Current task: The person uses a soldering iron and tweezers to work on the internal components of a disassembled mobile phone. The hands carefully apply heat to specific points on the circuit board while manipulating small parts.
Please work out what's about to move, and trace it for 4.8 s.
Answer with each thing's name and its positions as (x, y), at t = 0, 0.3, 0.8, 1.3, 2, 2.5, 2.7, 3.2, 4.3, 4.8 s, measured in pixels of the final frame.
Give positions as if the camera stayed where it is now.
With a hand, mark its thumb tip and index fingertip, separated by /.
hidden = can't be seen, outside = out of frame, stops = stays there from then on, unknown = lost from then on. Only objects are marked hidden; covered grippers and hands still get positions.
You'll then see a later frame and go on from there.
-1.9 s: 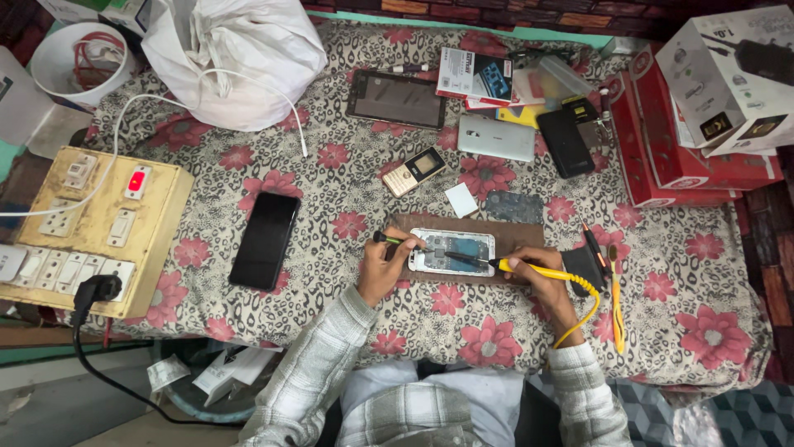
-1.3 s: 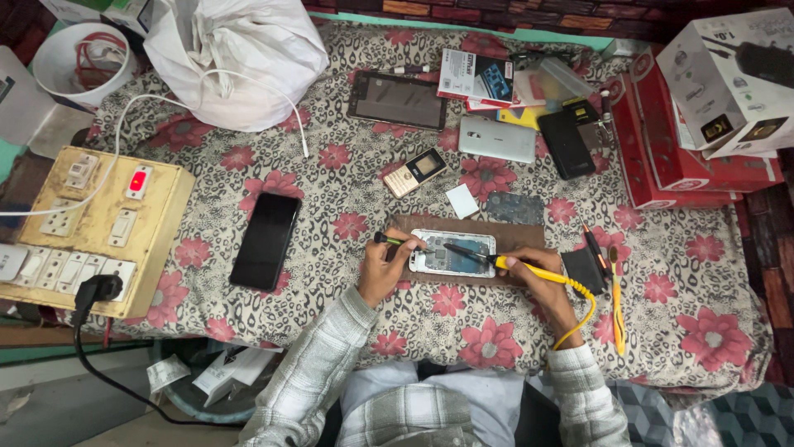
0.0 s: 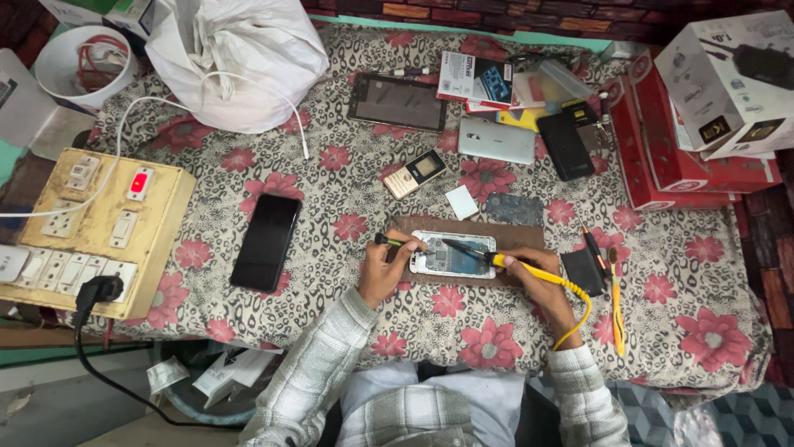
right hand: (507, 261)/(497, 257) (507, 260)/(498, 257) (509, 263)/(500, 263) (512, 259)/(504, 265) (513, 261)/(508, 269) (510, 264)/(502, 267) stops

